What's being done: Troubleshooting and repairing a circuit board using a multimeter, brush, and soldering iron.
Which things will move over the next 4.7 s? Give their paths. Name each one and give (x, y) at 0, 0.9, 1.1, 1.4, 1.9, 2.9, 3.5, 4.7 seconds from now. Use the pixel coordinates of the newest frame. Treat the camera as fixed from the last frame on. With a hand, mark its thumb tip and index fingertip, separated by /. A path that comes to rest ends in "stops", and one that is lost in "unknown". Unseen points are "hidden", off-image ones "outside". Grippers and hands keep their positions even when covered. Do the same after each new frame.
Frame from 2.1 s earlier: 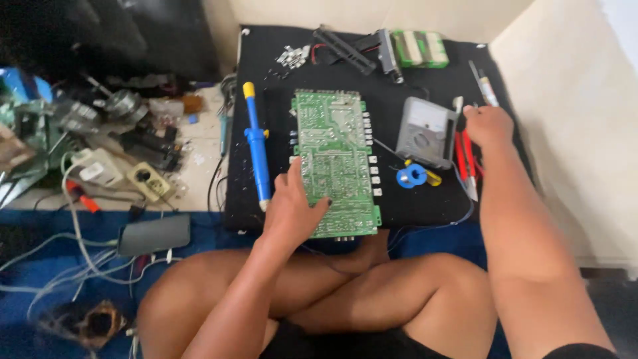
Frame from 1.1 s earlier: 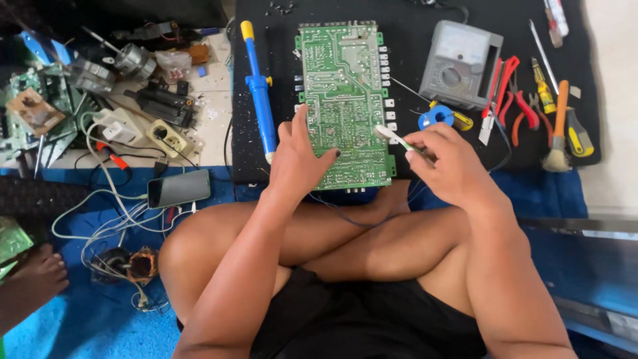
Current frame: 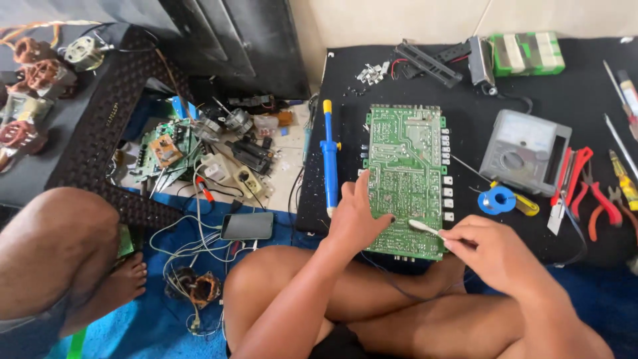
green and white toothbrush: (449, 236) (473, 232) (454, 250) (453, 249) (474, 226) (485, 234) (494, 223) (452, 243)
left hand: (387, 218)/(364, 171) (395, 216)/(370, 171) (386, 231)/(367, 189) (388, 233)/(370, 186) (389, 229)/(371, 184) (394, 223)/(374, 178) stops
right hand: (451, 246)/(443, 238) (466, 238)/(467, 240) (459, 260)/(451, 249) (453, 257)/(454, 254) (475, 233)/(471, 224) (478, 240)/(480, 239) (485, 230)/(482, 226) (443, 251)/(438, 249)

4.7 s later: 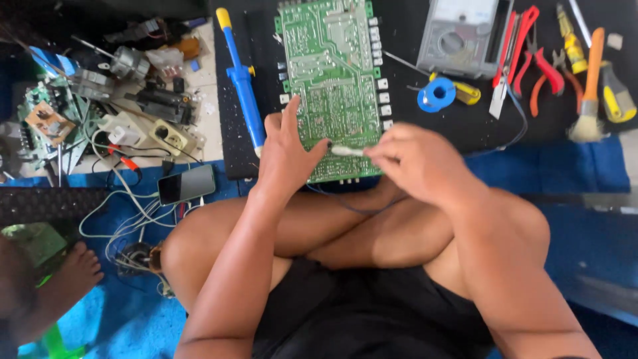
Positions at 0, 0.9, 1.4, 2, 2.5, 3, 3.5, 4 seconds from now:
green and white toothbrush: (373, 154) (562, 53) (495, 74) (514, 70) (489, 105) stops
red utility knife: (511, 58) (511, 58) (511, 58) (511, 58) (531, 66) (607, 110) (521, 236) (440, 231)
left hand: (325, 144)/(294, 98) (329, 144)/(297, 98) (331, 192)/(329, 121) (304, 175)/(322, 127) (366, 248)/(357, 240) (373, 215)/(366, 185) (367, 211)/(363, 180) (366, 225)/(363, 203)
right hand: (375, 162)/(370, 162) (537, 70)/(540, 65) (491, 104)/(511, 107) (495, 108)/(506, 101) (563, 93)/(551, 95) outside/(630, 151) (636, 168)/(593, 181) (443, 178)/(439, 179)

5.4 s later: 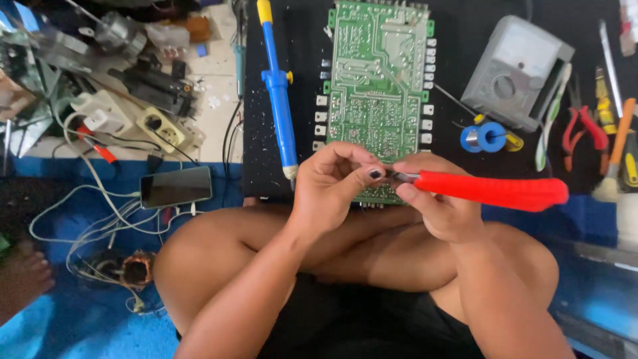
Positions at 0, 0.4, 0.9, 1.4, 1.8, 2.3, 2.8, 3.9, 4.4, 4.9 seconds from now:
red utility knife: (478, 188) (503, 187) (499, 186) (488, 174) (487, 168) (484, 172) (481, 174) (457, 172) stops
left hand: (373, 173)/(369, 160) (362, 154)/(354, 141) (385, 172)/(380, 131) (384, 173)/(375, 135) stops
right hand: (403, 191)/(401, 171) (447, 183)/(454, 168) (415, 164)/(426, 152) (408, 165)/(419, 158) (408, 163)/(419, 157) (408, 162)/(418, 156) (408, 163)/(416, 158) (405, 166)/(415, 160) (403, 168)/(410, 163) (402, 166)/(410, 162)

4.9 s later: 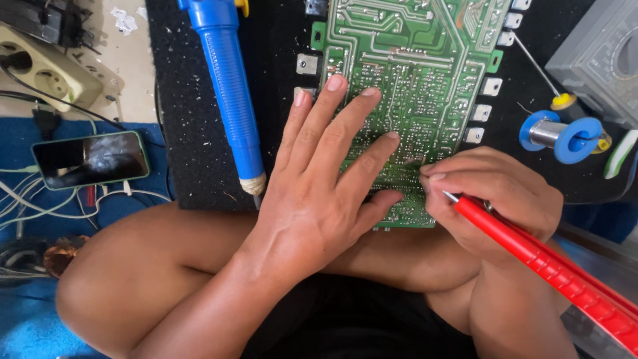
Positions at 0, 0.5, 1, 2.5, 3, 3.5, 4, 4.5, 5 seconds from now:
red utility knife: (540, 259) (555, 264) (560, 265) (556, 272) (551, 275) outside outside outside outside
left hand: (398, 190)/(391, 135) (399, 191)/(392, 137) (398, 194)/(392, 140) (397, 194)/(393, 140) (396, 195)/(390, 141) (386, 198)/(404, 178) (386, 227)/(364, 232) (369, 265)/(337, 283) (322, 279)/(307, 276)
right hand: (423, 175)/(439, 181) (425, 181)/(443, 179) (427, 178)/(446, 180) (425, 183)/(443, 182) (423, 184)/(441, 185) (512, 174)/(544, 167) outside outside outside

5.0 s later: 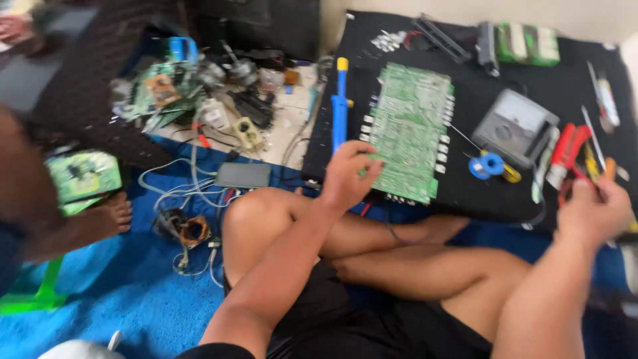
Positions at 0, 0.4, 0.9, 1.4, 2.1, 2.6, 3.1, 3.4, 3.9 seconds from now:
red multimeter probe: (366, 209) (366, 209) (366, 209) (446, 243) hidden hidden (470, 198) (453, 193) (455, 191)
black multimeter probe: hidden hidden (392, 221) (417, 226) hidden hidden (398, 163) (412, 157) (408, 158)
left hand: (380, 166)/(373, 168) (392, 161)/(389, 156) (399, 166)/(394, 162) (436, 245)/(446, 217) (449, 217)/(474, 211) (436, 200)/(454, 186) (409, 165)/(418, 150) (419, 164)/(425, 146) (415, 161)/(419, 151)
right hand: (583, 184)/(596, 176) (569, 192)/(575, 191) (392, 239)/(400, 233) (457, 239)/(451, 243) (426, 236)/(420, 220) (425, 220)/(430, 194) (455, 190)/(465, 185) (443, 182)/(446, 175) (444, 179)/(448, 174)

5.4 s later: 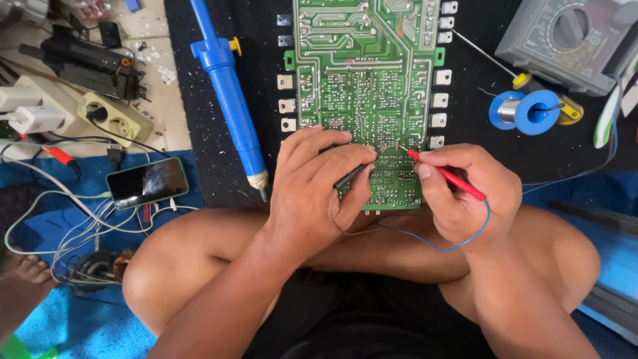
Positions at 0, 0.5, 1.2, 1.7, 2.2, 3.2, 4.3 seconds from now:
red multimeter probe: (446, 174) (446, 172) (450, 170) (445, 172) (443, 178) (446, 181) (428, 189)
black multimeter probe: (354, 172) (354, 171) (363, 168) (358, 168) (355, 175) (356, 178) (346, 187)
left hand: (365, 166)/(370, 154) (368, 168)/(375, 150) (377, 157)/(383, 149) (372, 157)/(381, 149) (370, 164)/(378, 157) (370, 166)/(379, 160) (356, 180)/(360, 166)
right hand: (424, 167)/(429, 160) (424, 166)/(428, 157) (434, 158)/(430, 158) (427, 162)/(424, 159) (427, 166)/(423, 167) (428, 171)/(423, 170) (404, 185)/(408, 176)

